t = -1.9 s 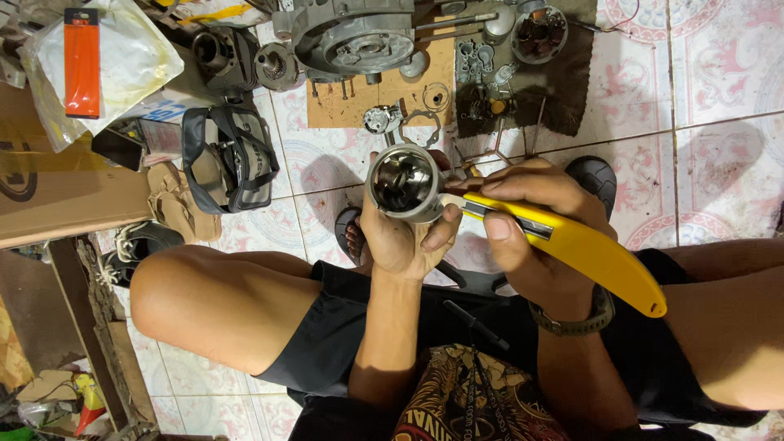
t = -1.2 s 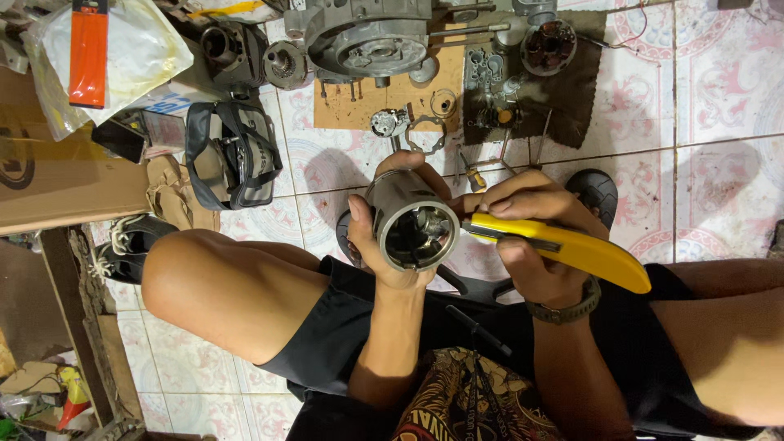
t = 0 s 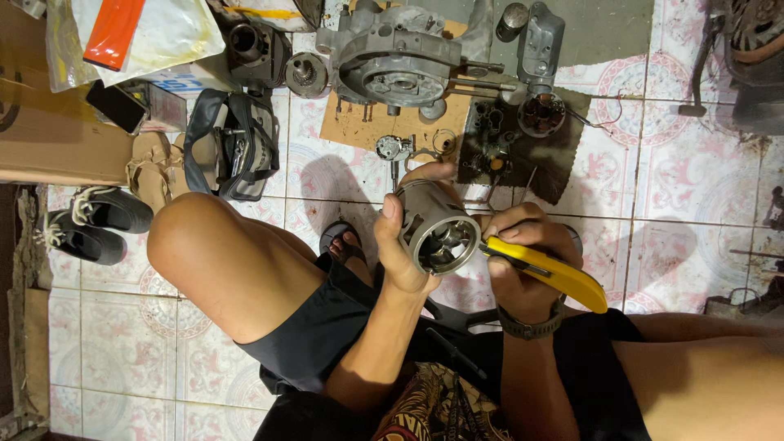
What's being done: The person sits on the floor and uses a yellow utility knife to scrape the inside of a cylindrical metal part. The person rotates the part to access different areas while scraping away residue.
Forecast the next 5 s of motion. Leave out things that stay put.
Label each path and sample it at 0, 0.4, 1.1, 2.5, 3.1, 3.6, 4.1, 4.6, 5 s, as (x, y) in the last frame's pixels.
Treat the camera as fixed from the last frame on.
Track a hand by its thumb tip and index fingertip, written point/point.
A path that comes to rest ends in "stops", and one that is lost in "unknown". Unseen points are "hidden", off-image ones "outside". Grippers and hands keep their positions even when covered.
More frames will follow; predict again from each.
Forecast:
yellow utility knife: (546, 268) (547, 263) (545, 259) (569, 279) (580, 276) (574, 268) (566, 264) (563, 249) (551, 247)
left hand: (389, 198)/(445, 170) (384, 200)/(441, 162) (379, 211)/(423, 153) (392, 219)/(429, 161) (402, 212)/(445, 158) (400, 211)/(444, 156) (396, 202)/(441, 154) (403, 203)/(450, 164) (397, 197)/(440, 169)
right hand: (499, 260)/(518, 239) (497, 248)/(511, 236) (497, 266)/(504, 244) (505, 264)/(518, 241) (517, 264)/(524, 245) (518, 259)/(521, 240) (521, 257)/(522, 234) (528, 247)/(522, 223) (527, 244)/(516, 220)

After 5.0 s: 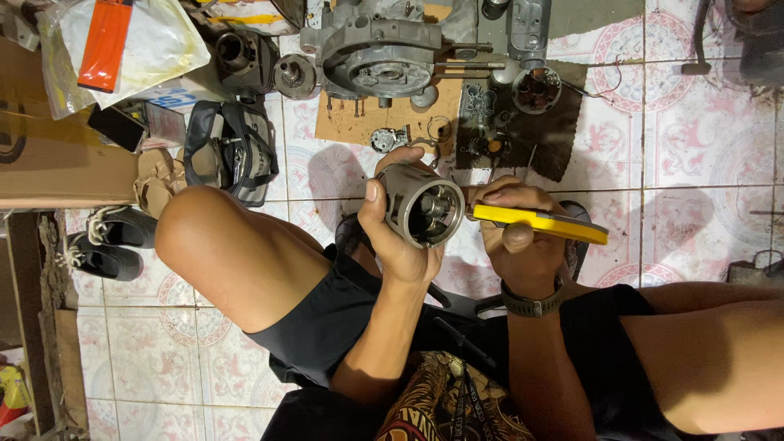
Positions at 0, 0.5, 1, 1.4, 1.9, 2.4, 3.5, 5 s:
right hand: (512, 220)/(502, 198) (515, 219)/(498, 198) (520, 214)/(498, 194) (525, 213)/(499, 192) (531, 213)/(502, 196) (522, 227)/(500, 201) (498, 217)/(487, 215) (508, 230)/(491, 207)

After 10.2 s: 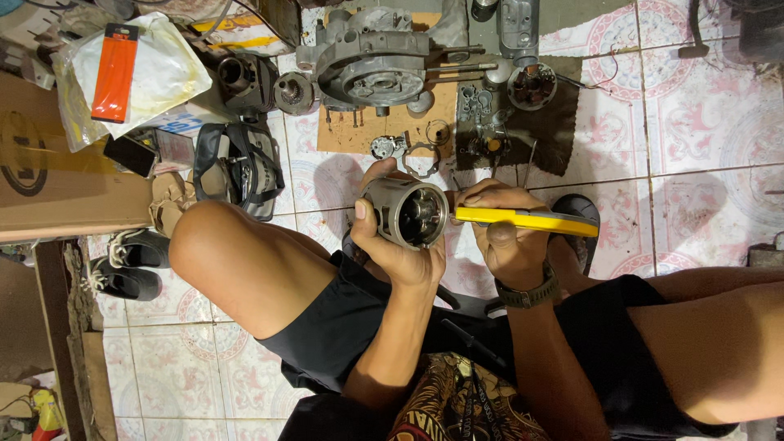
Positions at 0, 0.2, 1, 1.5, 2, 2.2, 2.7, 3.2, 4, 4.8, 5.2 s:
yellow utility knife: (526, 219) (527, 220) (532, 212) (536, 212) (530, 214) (533, 212) (529, 213) (528, 213) (533, 210) (536, 212) (540, 235)
left hand: (362, 202)/(388, 165) (359, 204)/(384, 166) (365, 202)/(392, 163) (367, 196)/(398, 157) (362, 197)/(394, 155) (364, 198)/(396, 157) (361, 198)/(392, 158) (360, 197)/(392, 157) (365, 200)/(397, 156) (362, 198)/(397, 153) (362, 188)/(412, 151)
right hand: (506, 223)/(485, 199) (510, 224)/(490, 201) (516, 215)/(494, 196) (510, 209)/(491, 194) (501, 213)/(484, 200) (509, 210)/(490, 197) (504, 212)/(484, 196) (501, 209)/(485, 197) (505, 208)/(493, 193) (500, 210)/(485, 198) (486, 217)/(480, 205)

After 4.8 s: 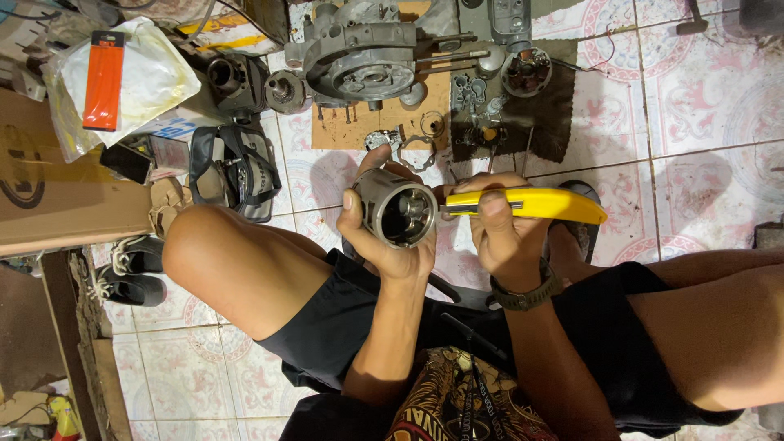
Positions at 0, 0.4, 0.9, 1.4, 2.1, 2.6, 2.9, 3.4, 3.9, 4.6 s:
cylindrical metal part: (396, 208) (387, 210) (395, 200) (402, 205) (415, 205) (421, 207) (424, 208) (424, 212) (420, 211) (418, 210)
yellow utility knife: (524, 203) (527, 227) (535, 233) (547, 220) (551, 196) (555, 191) stops
left hand: (347, 197)/(381, 149) (348, 186)/(396, 146) (378, 167)/(423, 171) (368, 176)/(417, 162) (369, 195)/(398, 159) (376, 198)/(403, 163) stops
right hand: (488, 202)/(473, 191) (471, 211)/(466, 198) (474, 205)/(469, 196) (490, 198)/(478, 191) (521, 186)/(508, 174) (525, 174)/(512, 175) (530, 177)/(516, 177) (532, 177)/(509, 178) (532, 181)/(506, 180) (527, 183)/(506, 180)

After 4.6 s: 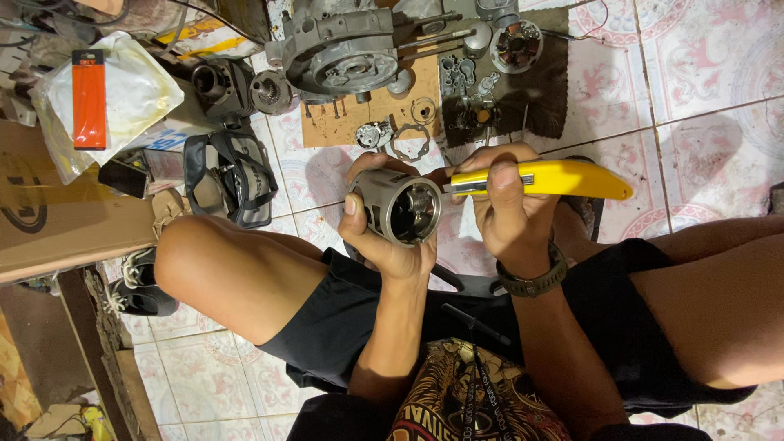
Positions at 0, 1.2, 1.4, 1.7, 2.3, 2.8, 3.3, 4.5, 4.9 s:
right hand: (505, 170)/(486, 168) (500, 174)/(477, 174) (501, 174)/(473, 175) (500, 172)/(478, 170) (498, 178)/(474, 178) (500, 174)/(477, 169) (496, 177)/(475, 172) (495, 183)/(469, 181) (494, 176)/(473, 174)

